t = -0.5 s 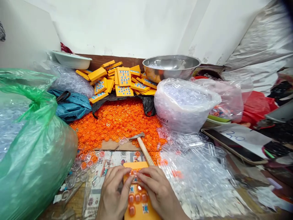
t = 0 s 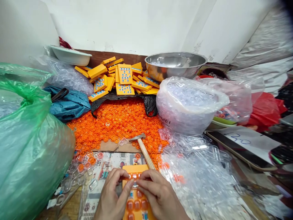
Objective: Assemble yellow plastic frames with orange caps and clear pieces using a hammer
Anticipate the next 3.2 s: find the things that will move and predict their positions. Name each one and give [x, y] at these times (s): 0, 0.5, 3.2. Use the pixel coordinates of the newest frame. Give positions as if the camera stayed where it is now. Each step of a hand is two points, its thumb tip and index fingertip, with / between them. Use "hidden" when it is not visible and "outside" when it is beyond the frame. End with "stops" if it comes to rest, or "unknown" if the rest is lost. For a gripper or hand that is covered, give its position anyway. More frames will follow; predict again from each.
right hand: [142, 184]/[134, 187] [143, 181]/[135, 186] [137, 204]/[131, 198]

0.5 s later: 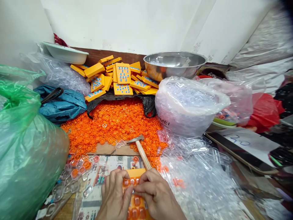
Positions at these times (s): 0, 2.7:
right hand: [141, 186]/[133, 193] [134, 214]/[128, 208]

